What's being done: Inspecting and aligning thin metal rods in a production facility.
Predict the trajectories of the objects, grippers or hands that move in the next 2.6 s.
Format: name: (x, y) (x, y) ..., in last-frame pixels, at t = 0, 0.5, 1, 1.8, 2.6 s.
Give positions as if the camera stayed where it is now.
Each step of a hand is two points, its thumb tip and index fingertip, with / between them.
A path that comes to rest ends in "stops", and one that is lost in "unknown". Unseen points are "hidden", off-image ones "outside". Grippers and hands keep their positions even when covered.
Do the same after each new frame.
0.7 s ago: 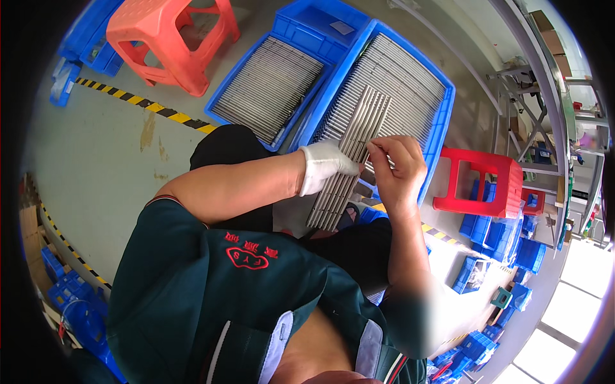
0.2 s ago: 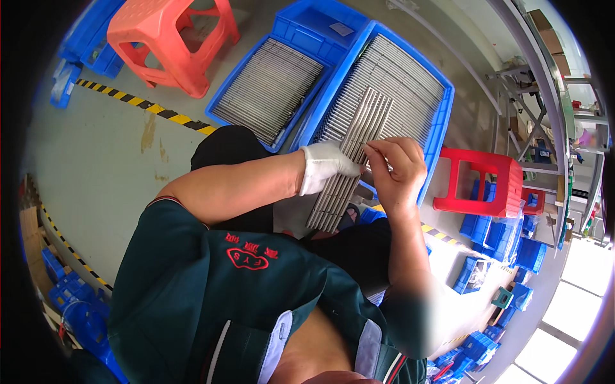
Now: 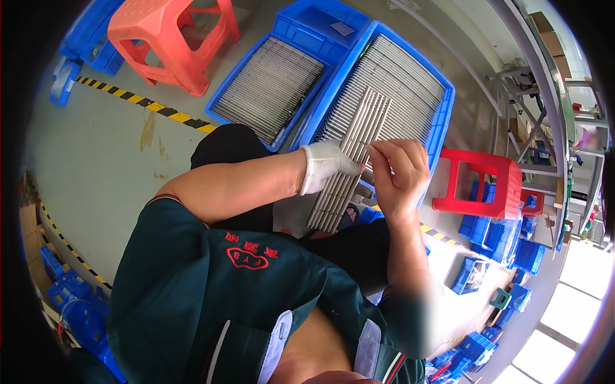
right hand: (370, 150)/(374, 147) (362, 149)/(366, 146) (365, 148)/(368, 145) (363, 147)/(367, 144) (354, 143)/(357, 139)

